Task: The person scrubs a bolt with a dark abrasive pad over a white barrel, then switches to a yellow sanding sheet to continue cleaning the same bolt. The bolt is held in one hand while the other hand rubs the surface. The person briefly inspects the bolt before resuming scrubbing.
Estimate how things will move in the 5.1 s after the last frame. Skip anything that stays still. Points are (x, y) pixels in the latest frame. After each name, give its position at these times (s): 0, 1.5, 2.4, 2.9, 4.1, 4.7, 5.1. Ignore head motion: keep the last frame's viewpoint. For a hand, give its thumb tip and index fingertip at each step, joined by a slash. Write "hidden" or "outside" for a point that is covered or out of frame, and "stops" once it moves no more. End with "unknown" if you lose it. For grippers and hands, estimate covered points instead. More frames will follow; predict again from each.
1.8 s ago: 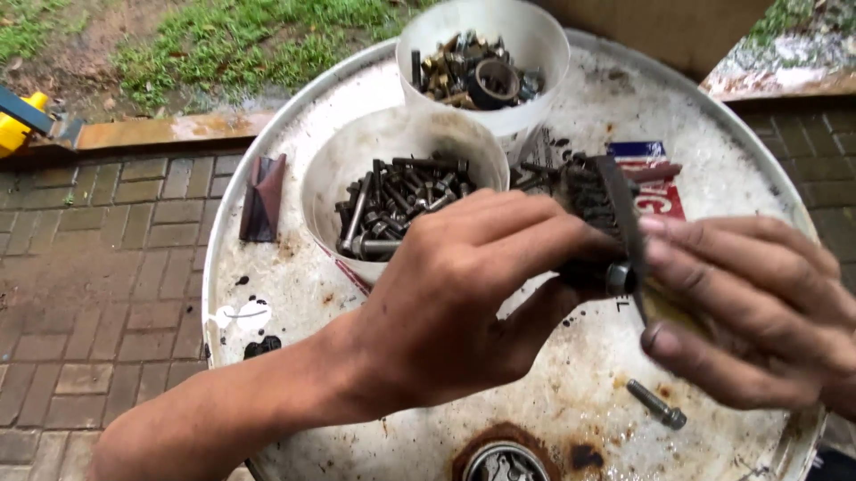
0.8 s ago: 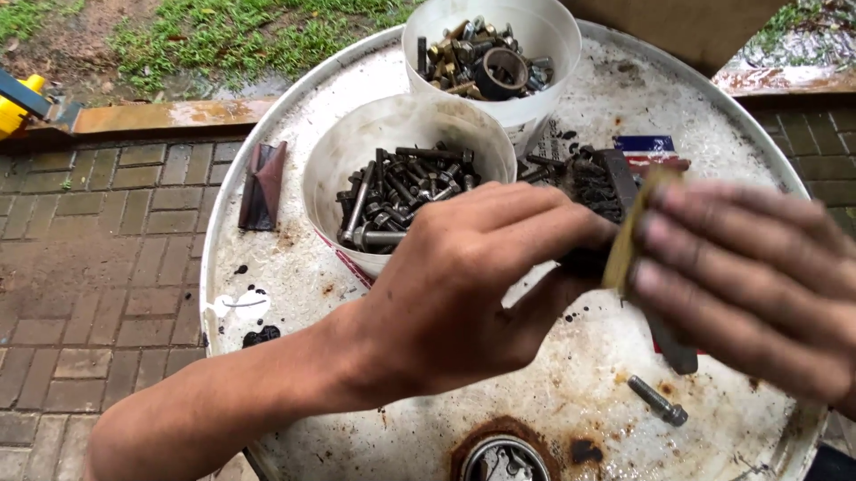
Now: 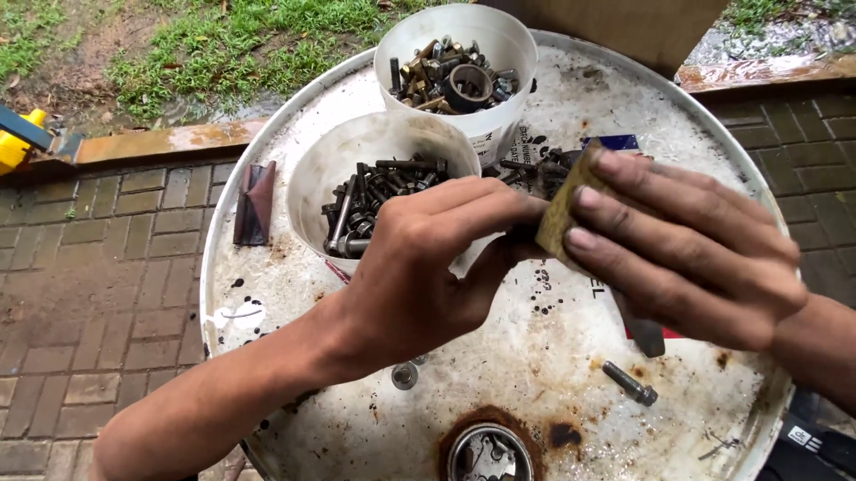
steel flange bolt: hidden hidden (544, 224) (547, 235) (560, 330) (569, 323) (571, 323)
yellow sanding sheet: (571, 207) (563, 199) (595, 124) (612, 203) (582, 347) (592, 336) (616, 295)
left hand: (527, 234)/(546, 215) (510, 208)/(534, 206) (538, 219)/(545, 201) (557, 239)/(544, 240) (558, 318)/(571, 308) (562, 314)/(569, 302) (542, 308)/(577, 304)
right hand: (582, 292)/(566, 257) (569, 246)/(563, 248) (620, 153)/(608, 136) (669, 271)/(620, 222) (599, 399)/(574, 376) (596, 411)/(576, 374) (600, 361)/(596, 338)

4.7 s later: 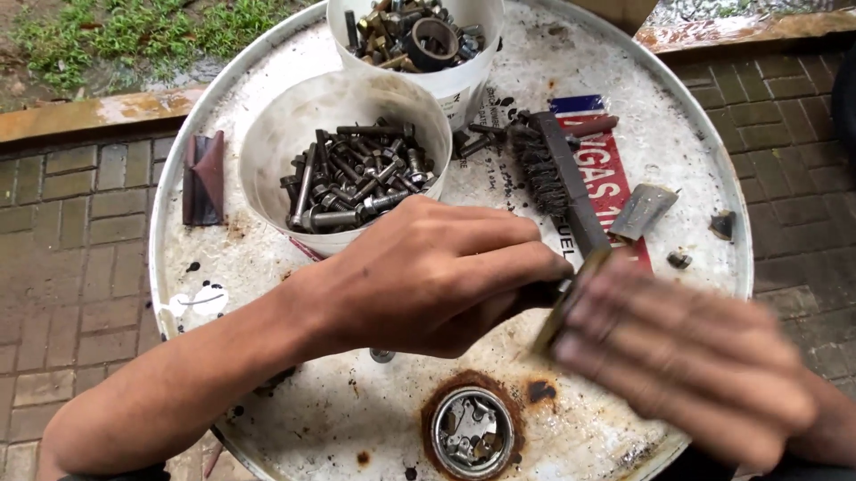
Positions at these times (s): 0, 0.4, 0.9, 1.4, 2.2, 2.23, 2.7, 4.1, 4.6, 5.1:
steel flange bolt: (548, 291) (548, 291) (553, 309) (536, 272) (528, 276) (528, 274) (535, 260) (535, 274) (542, 273) (555, 294)
yellow sanding sheet: (568, 302) (591, 260) (585, 270) (563, 270) (559, 266) (547, 297) (566, 233) (565, 261) (576, 250) (608, 224)
left hand: (542, 283)/(547, 271) (519, 278)/(555, 272) (540, 300)/(554, 291) (504, 267)/(529, 264) (522, 268)/(526, 265) (513, 263)/(523, 268) (517, 258)/(529, 257) (527, 273)/(532, 267) (530, 271)/(536, 261) (539, 287)/(550, 276)
right hand: (574, 373)/(555, 340) (576, 325)/(572, 304) (600, 317)/(580, 291) (577, 338)/(550, 302) (600, 334)/(554, 304) (608, 361)/(547, 331) (588, 319)/(554, 281) (578, 308)/(557, 282) (584, 303)/(564, 285) (622, 291)/(602, 259)

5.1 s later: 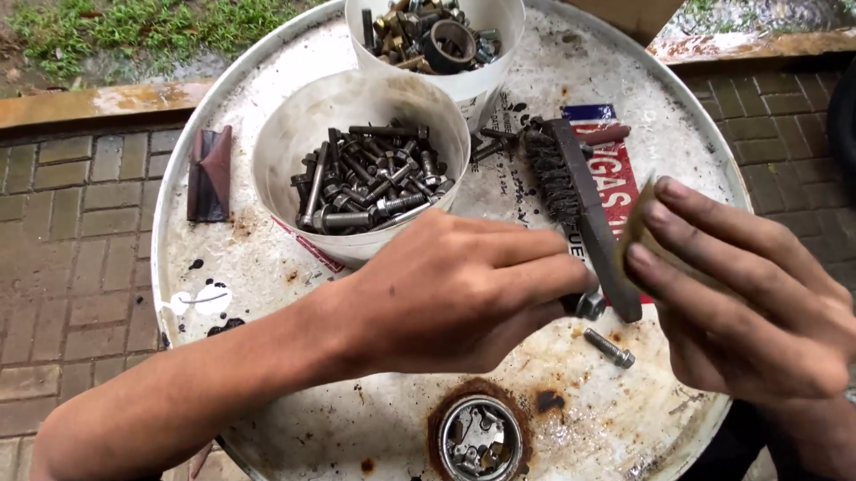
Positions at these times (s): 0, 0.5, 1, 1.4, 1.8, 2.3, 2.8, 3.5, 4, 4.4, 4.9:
steel flange bolt: (583, 305) (558, 284) (545, 257) hidden hidden hidden hidden (412, 310) stops
yellow sanding sheet: (634, 235) (589, 270) (620, 169) (598, 182) (588, 193) (583, 197) (580, 202) (577, 219) (577, 205) (573, 192) (574, 191)
left hand: (565, 297)/(577, 286) (520, 265)/(558, 266) (537, 246)/(531, 244) (484, 309)/(438, 327) (432, 313)/(392, 361) (432, 304)/(400, 343) (428, 302)/(402, 334) (394, 128)/(398, 122) (411, 184)/(389, 156) (395, 139)/(385, 139) (390, 123)/(404, 128)
right hand: (646, 303)/(628, 271) (608, 345)/(579, 316) (632, 199)/(620, 182) (611, 213)/(602, 195) (609, 221)/(593, 203) (611, 223)/(593, 202) (608, 226)/(590, 202) (616, 239)/(588, 229) (621, 228)/(589, 207) (608, 209)/(580, 192) (604, 210)/(579, 191)

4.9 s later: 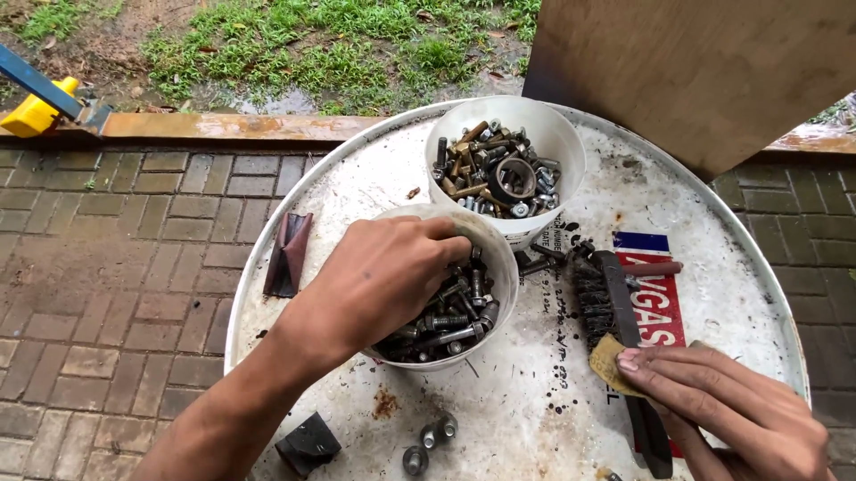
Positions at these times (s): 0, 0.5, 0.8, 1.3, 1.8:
dark steel bolt: hidden hidden hidden (471, 246) (460, 288)
left hand: (451, 256)/(462, 258) (451, 264)/(448, 262) (463, 272)/(464, 247) (472, 250)/(478, 215) (466, 309)/(476, 274)

